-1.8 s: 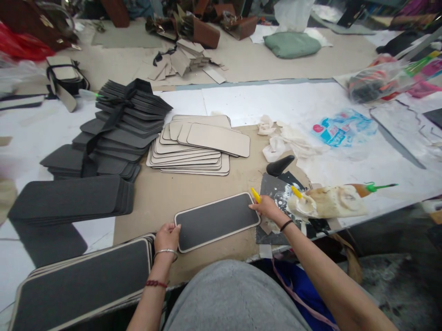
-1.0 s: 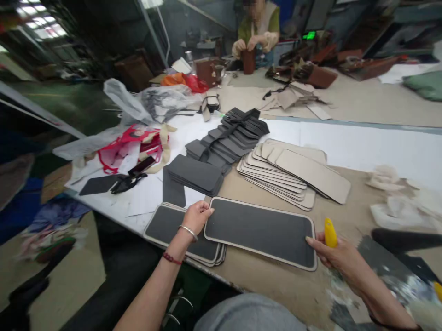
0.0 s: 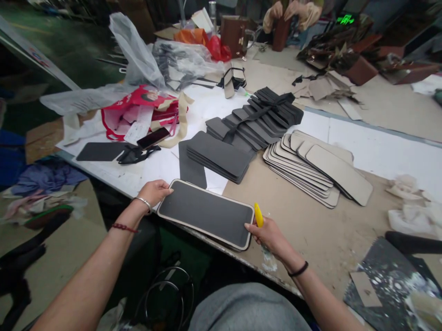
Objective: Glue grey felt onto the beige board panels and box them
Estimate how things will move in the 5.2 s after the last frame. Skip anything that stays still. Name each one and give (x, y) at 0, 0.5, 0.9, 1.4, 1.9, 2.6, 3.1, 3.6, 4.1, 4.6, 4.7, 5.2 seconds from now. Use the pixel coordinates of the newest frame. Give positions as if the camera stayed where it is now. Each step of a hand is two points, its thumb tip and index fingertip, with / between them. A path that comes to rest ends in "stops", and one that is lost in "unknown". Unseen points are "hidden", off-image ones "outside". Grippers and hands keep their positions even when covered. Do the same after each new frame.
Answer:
yellow-handled glue brush: (259, 218) (254, 219) (253, 219) (252, 220) (290, 206) (381, 199) (371, 188) (369, 188) (385, 193) outside outside outside
small bunch of beige board panels: (330, 170) (330, 170) (330, 170) (330, 170) (330, 170) (331, 170) (325, 167) (324, 166) (336, 177) (393, 205) (372, 214) (296, 223)
beige board panel: (338, 174) (338, 174) (338, 174) (338, 174) (338, 174) (336, 173) (329, 168) (327, 167) (337, 179) (391, 206) (370, 214) (296, 220)
left hand: (174, 191)/(168, 192) (175, 191)/(169, 192) (176, 191)/(170, 191) (178, 191)/(172, 191) (181, 182)/(177, 181) (282, 175)/(273, 170) (314, 152)/(299, 148) (313, 149)/(304, 147) (355, 168)/(335, 159) (404, 203)/(380, 187) (367, 208)/(355, 196) (275, 227)/(268, 222)
right hand: (246, 225)/(252, 227) (243, 226)/(248, 229) (243, 226)/(248, 230) (244, 227)/(246, 230) (286, 207)/(285, 211) (373, 198)/(372, 205) (361, 188)/(363, 193) (354, 187)/(362, 190) (367, 188)/(369, 198) outside outside outside

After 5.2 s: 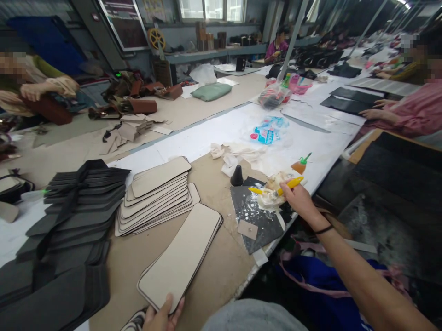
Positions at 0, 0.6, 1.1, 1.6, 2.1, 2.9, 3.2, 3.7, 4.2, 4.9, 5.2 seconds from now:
yellow-handled glue brush: (289, 186) (270, 191) (277, 193) (232, 226) (178, 265) (190, 252) (195, 241) (207, 218) (212, 212) (180, 276) (230, 221)
small bunch of beige board panels: (181, 258) (192, 251) (196, 244) (190, 247) stops
beige board panel: (180, 256) (196, 253) (199, 246) (195, 249) stops
left hand: (169, 291)/(164, 293) (178, 290)/(172, 288) (171, 289)/(168, 289) (180, 306)/(180, 293) (180, 304)/(184, 290) (179, 303)/(183, 290) (179, 303)/(183, 290) (179, 304)/(182, 290) (178, 306)/(182, 290) (177, 306)/(181, 302) (178, 308)/(182, 299)
right hand: (281, 184)/(281, 188) (266, 193)/(267, 195) (271, 194)/(274, 198) unknown

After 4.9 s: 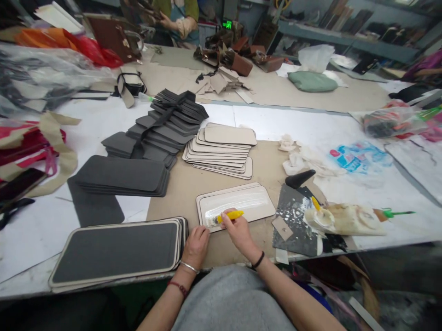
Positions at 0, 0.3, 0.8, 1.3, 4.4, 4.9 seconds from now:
yellow-handled glue brush: (227, 218) (283, 210) (225, 208) (286, 196) hidden hidden
grey felt sheet: (120, 173) (120, 173) (120, 173) (120, 173) (228, 229) (237, 230)
left hand: (208, 234)/(210, 234) (208, 236)/(211, 233) (208, 235)/(210, 234) (209, 235)/(211, 233) (179, 235)/(182, 231) (93, 253)/(94, 241)
right hand: (226, 212)/(225, 216) (276, 205)/(276, 208) (224, 204)/(223, 207) (284, 193)/(282, 194) unknown

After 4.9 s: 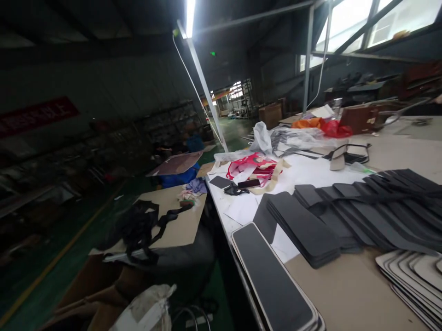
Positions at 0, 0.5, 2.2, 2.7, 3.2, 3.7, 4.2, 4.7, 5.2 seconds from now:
left hand: (264, 253)/(266, 247) outside unknown

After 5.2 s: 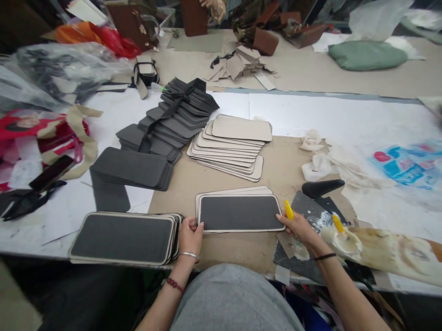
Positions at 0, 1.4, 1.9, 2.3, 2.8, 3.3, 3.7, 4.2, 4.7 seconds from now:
yellow-handled glue brush: (289, 211) (276, 222) (220, 218) (181, 229) (168, 241) (170, 240) stops
beige board panel: (240, 212) (205, 222) (153, 234) (119, 244) (115, 245) stops
grey felt sheet: (240, 212) (206, 221) (157, 232) (124, 243) (119, 244) stops
left hand: (202, 223)/(195, 220) (159, 225)/(159, 220) (89, 242)/(97, 238) (64, 243)/(71, 238) (67, 237)/(77, 233) (73, 235)/(74, 238) (66, 235)/(67, 238) (73, 233)/(75, 236) (66, 234)/(68, 237)
right hand: (276, 215)/(284, 219) (258, 222)/(265, 222) (201, 226)/(215, 224) (163, 243)/(182, 241) (155, 254)/(167, 256) (154, 249)/(167, 254) (154, 248)/(168, 256) (160, 246)/(169, 253) (157, 247)/(169, 253)

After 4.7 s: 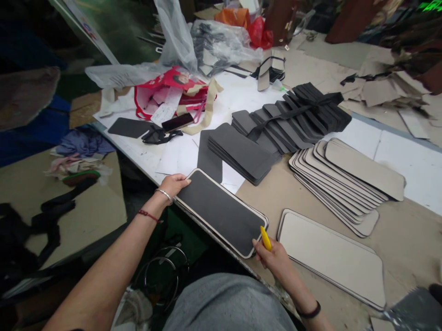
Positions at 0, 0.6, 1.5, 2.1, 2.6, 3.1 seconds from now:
left hand: (193, 182)/(188, 183) (193, 183)/(188, 185) (217, 204)/(216, 187) (222, 214)/(224, 194) stops

